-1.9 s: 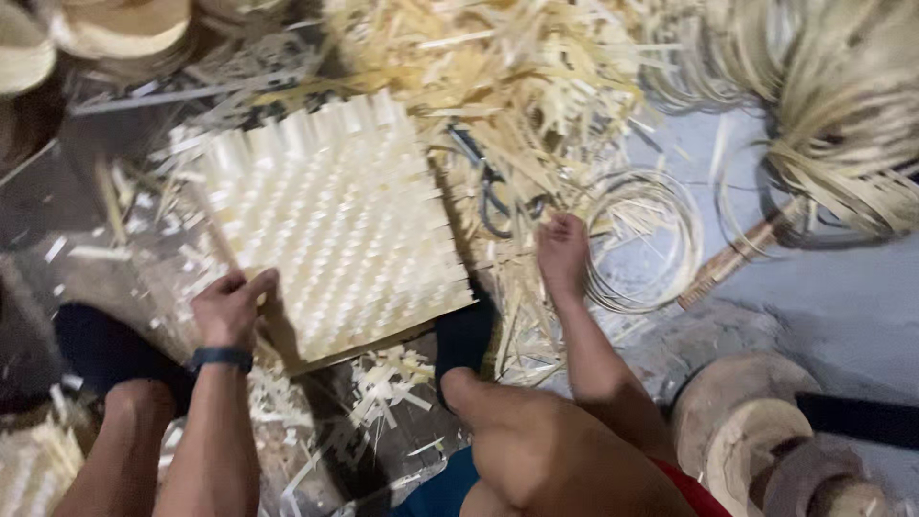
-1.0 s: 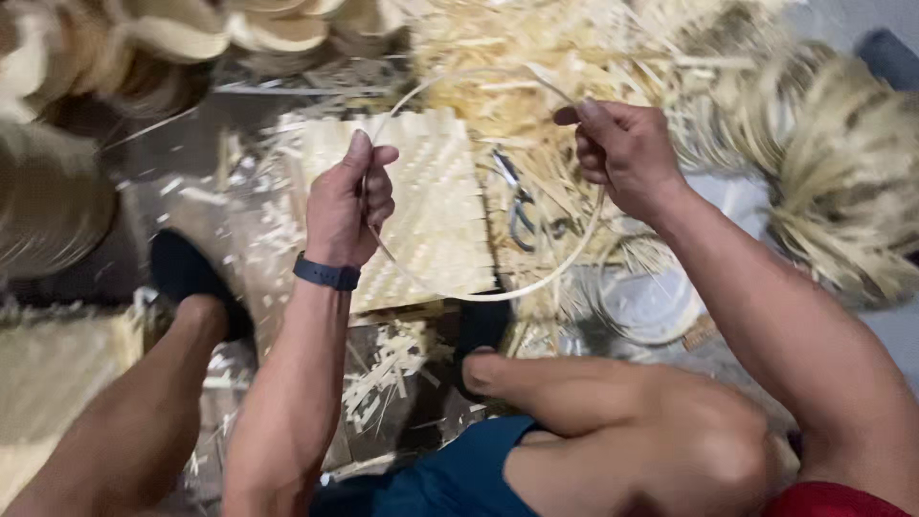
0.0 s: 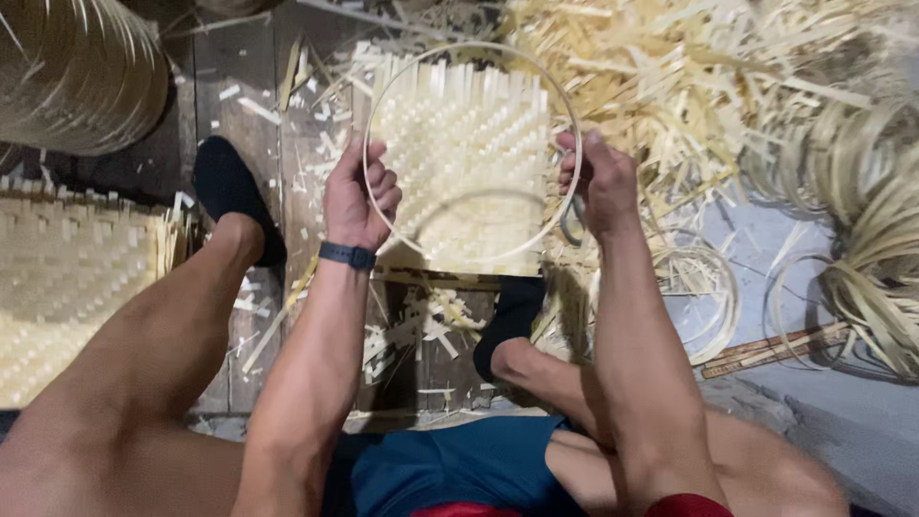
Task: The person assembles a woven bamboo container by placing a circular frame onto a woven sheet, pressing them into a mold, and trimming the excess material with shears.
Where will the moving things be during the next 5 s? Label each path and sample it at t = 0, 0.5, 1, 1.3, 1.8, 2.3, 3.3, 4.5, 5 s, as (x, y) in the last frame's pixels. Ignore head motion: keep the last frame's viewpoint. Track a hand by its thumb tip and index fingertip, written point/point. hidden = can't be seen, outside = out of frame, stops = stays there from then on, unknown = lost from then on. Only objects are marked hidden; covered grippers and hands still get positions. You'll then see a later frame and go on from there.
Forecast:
woven bamboo sheet: (462, 169) (462, 169) (462, 169) (462, 169) (462, 169) (462, 169) (439, 157) (449, 169) (444, 166)
thin bamboo hoop: (472, 152) (451, 184) (453, 178) (451, 180) (452, 185) (441, 172) (441, 152) (449, 169) (444, 169)
left hand: (357, 141)/(375, 153) (374, 180)/(367, 173) (377, 177)/(370, 175) (377, 178)/(370, 178) (378, 178)/(369, 179) (374, 153)/(369, 148) (442, 86)/(440, 84) (414, 97)/(402, 120) (338, 111)/(349, 126)
right hand: (590, 136)/(567, 145) (526, 184)/(530, 171) (527, 184)/(531, 176) (526, 183)/(531, 176) (529, 184)/(530, 186) (474, 196)/(489, 164) (444, 135)/(446, 116) (497, 108)/(494, 138) (560, 118)/(554, 123)

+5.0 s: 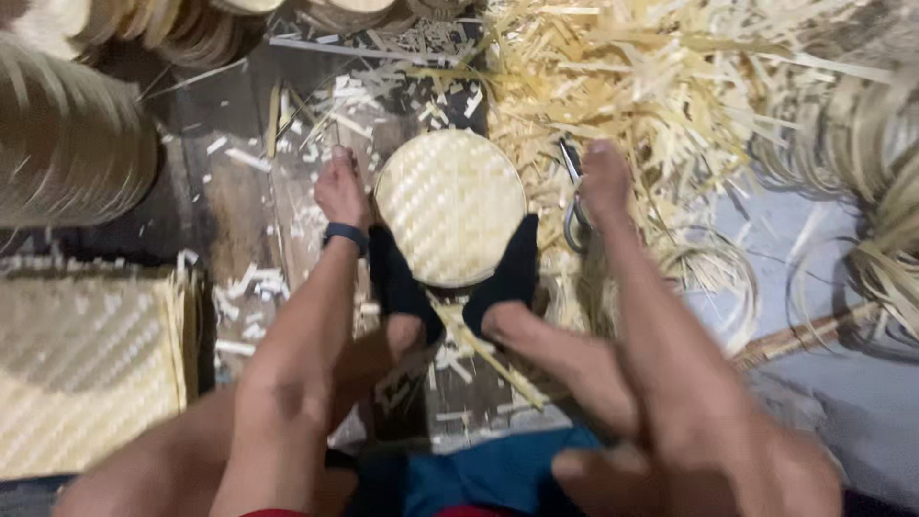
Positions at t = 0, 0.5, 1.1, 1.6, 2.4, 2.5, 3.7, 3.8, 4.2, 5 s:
woven bamboo sheet: (449, 208) (449, 208) (458, 245) (458, 224) (473, 228) (474, 235) (482, 222) stops
thin bamboo hoop: (449, 210) (449, 210) (471, 241) (463, 238) (472, 240) (470, 242) (471, 233) (471, 233) (472, 231) (469, 223)
round wooden mold: hidden hidden (493, 238) (465, 235) (475, 239) (474, 241) (475, 233) (474, 231) (475, 231) (474, 224)
hand broom with wrapped handle: hidden hidden hidden hidden hidden hidden hidden hidden (755, 205) outside
left hand: (341, 150)/(355, 161) (363, 205)/(357, 210) (330, 200)/(362, 207) (452, 235)/(401, 210) (452, 243)/(434, 188) (460, 239)/(453, 188) (515, 253)/(508, 200) (514, 253)/(508, 200) (514, 253)/(508, 199) (513, 246)/(502, 189)
right hand: (587, 147)/(581, 149) (629, 255)/(630, 247) (597, 230)/(570, 228) (516, 247)/(535, 206) (536, 227)/(541, 209) (584, 226)/(586, 215) (661, 206)/(707, 203) (665, 191)/(724, 193) (837, 119)/(809, 124) outside

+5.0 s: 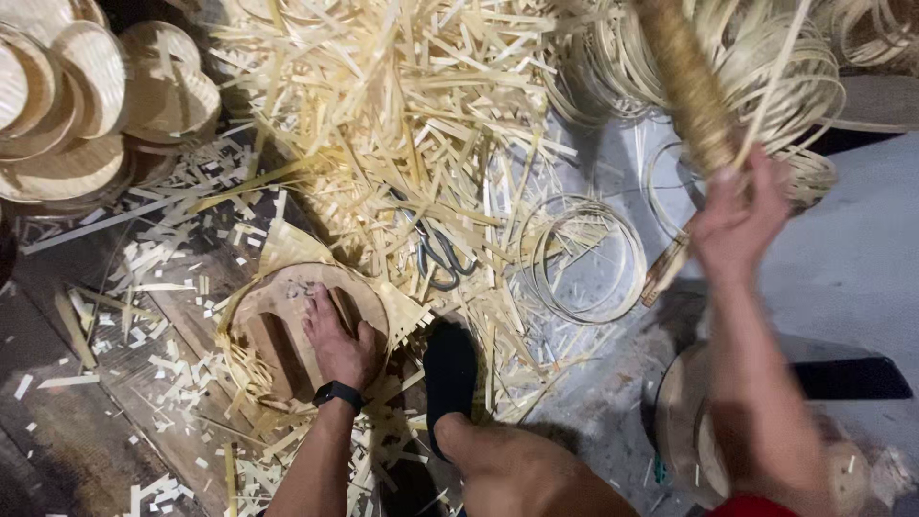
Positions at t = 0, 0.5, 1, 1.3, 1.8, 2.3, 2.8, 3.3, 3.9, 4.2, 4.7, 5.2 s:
woven bamboo sheet: (313, 320) (313, 317) (313, 327) (322, 312) (319, 314) (320, 314) (313, 316) (316, 323) (322, 330) (327, 327) (331, 334) (327, 335)
thin bamboo hoop: (307, 332) (311, 330) (310, 338) (317, 323) (313, 325) (313, 326) (307, 326) (310, 330) (317, 331) (323, 330) stops
round wooden mold: (309, 332) (313, 330) (311, 338) (318, 322) (314, 325) (314, 324) (309, 325) (311, 329) (322, 330) (326, 329) (329, 336) (330, 336)
metal shears: (432, 244) (432, 244) (432, 244) (427, 243) (419, 248) (423, 244) (460, 287) (398, 296) (391, 278) (375, 281) (372, 279) (374, 261)
hand broom with wrapped handle: (689, 89) (524, 52) (500, 88) stops
left hand: (361, 325)/(316, 287) (364, 326)/(320, 287) (359, 327)/(316, 294) (362, 331)/(334, 291) (362, 334)/(334, 290) (360, 335)/(333, 289) (356, 336)/(329, 292) (359, 330)/(332, 293) (362, 335)/(350, 296) (367, 340)/(358, 302) (365, 367)/(370, 320) (381, 366)/(379, 345)
right hand: (727, 164)/(733, 134) (573, 120)/(571, 123) (451, 262)/(467, 241) (449, 266)/(452, 265) (434, 267)/(444, 248) (451, 264)/(463, 238) (465, 309)/(465, 305) (423, 304)/(436, 296) (421, 280)/(430, 265) (397, 279)/(409, 249) (416, 263)/(414, 247) (403, 261)/(411, 250)

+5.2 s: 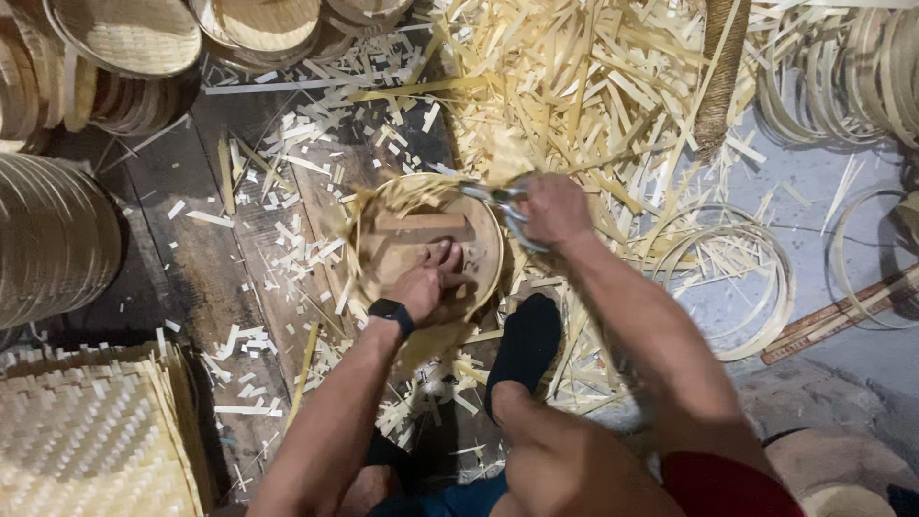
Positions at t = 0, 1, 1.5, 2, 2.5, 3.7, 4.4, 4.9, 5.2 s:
metal shears: (505, 201) (518, 221) (513, 218) (519, 220) (530, 219) (501, 206) (515, 206) (518, 209) (498, 203)
left hand: (467, 303)/(469, 282) (480, 259)/(417, 216) (473, 285)/(437, 220) (465, 292)/(449, 228) (452, 287)/(462, 237) (459, 308)/(464, 298) (470, 255)/(407, 217) (472, 281)/(431, 218) (469, 289)/(438, 221)
right hand: (524, 211)/(535, 203) (536, 225)/(545, 216) (537, 224)/(541, 201) (533, 233)/(543, 216) (537, 218)/(547, 203) (516, 215)/(522, 197) (537, 216)/(549, 213) (534, 217)/(542, 202) (524, 205)/(528, 216)

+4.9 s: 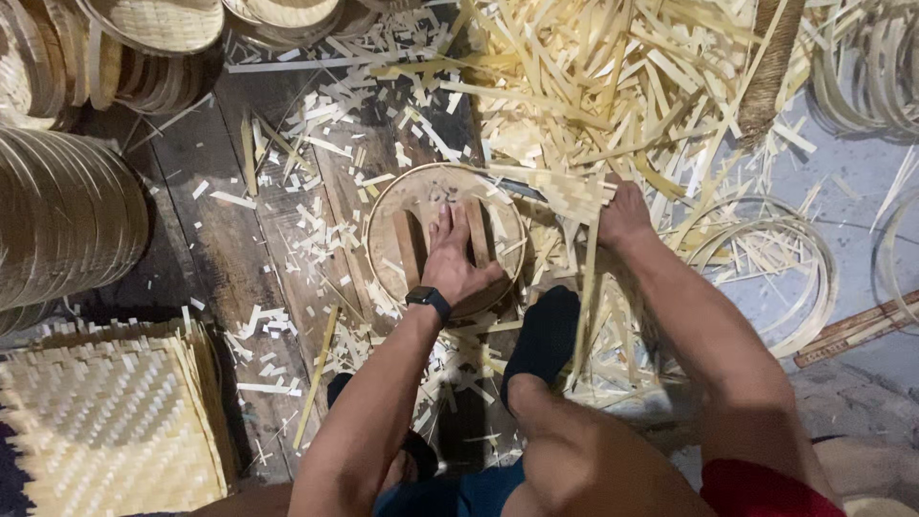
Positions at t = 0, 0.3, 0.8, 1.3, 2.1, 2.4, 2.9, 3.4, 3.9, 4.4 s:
woven bamboo sheet: (445, 241) (444, 242) (440, 244) (445, 250) (444, 263) (447, 258) (455, 230) (453, 237) (444, 196) (446, 206)
thin bamboo hoop: (445, 241) (444, 242) (440, 244) (445, 250) (444, 263) (447, 258) (455, 230) (453, 237) (449, 205) (447, 211)
round wooden mold: (445, 241) (444, 242) (440, 244) (445, 252) (444, 263) (447, 259) (453, 230) (451, 238) (458, 229) (514, 267)
metal shears: (546, 195) (525, 188) (514, 192) (616, 170) stops
left hand: (496, 269)/(455, 203) (493, 276)/(461, 207) (483, 282)/(469, 214) (449, 169)/(441, 163) (405, 173)/(398, 181) (381, 240)/(370, 238) (399, 272)/(403, 273) (418, 297)/(427, 297) (395, 280)/(402, 255) (387, 218)/(390, 194)
right hand: (562, 203)/(571, 188) (552, 190)/(556, 202) (556, 199)/(561, 197) (609, 214)/(626, 198) (514, 260)/(519, 259) (513, 268)/(522, 277) (513, 266)/(514, 276) (511, 275)/(514, 283) (499, 257)/(495, 242) (550, 288)/(531, 248)

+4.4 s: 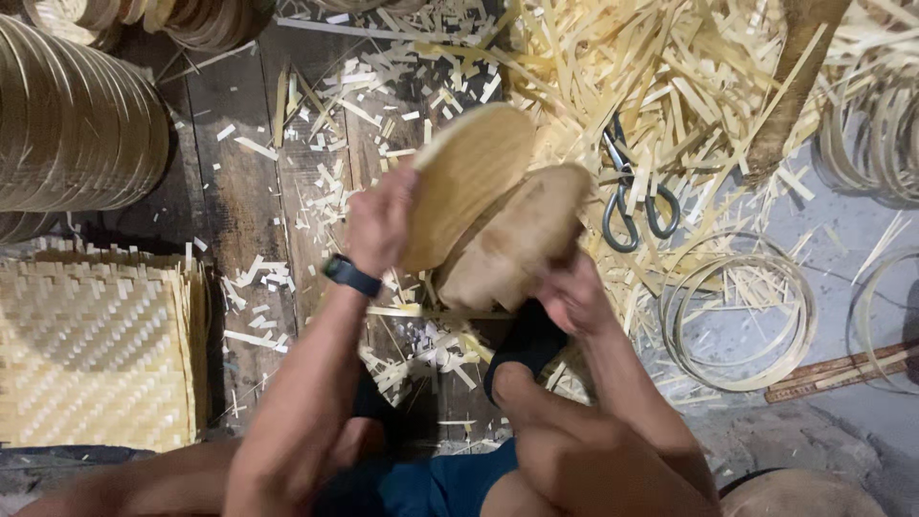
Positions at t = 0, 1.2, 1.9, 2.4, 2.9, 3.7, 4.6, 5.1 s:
woven bamboo sheet: (459, 180) (451, 202) hidden hidden hidden hidden hidden hidden
thin bamboo hoop: (459, 184) (451, 204) hidden hidden hidden hidden hidden hidden
round wooden mold: (514, 241) (445, 217) stops
woven bamboo sheet: (92, 352) (92, 352) (92, 352) (92, 352) (92, 352) (60, 353) (103, 337) (58, 348)
left hand: (404, 178)/(409, 160) (475, 227)/(474, 204) unknown
right hand: (542, 268)/(530, 232) (534, 280)/(530, 266) (527, 279)/(525, 272) (522, 269)/(521, 266) (517, 266)/(519, 263) (514, 258)/(517, 256) (516, 264)/(516, 263) (520, 255)/(521, 252)

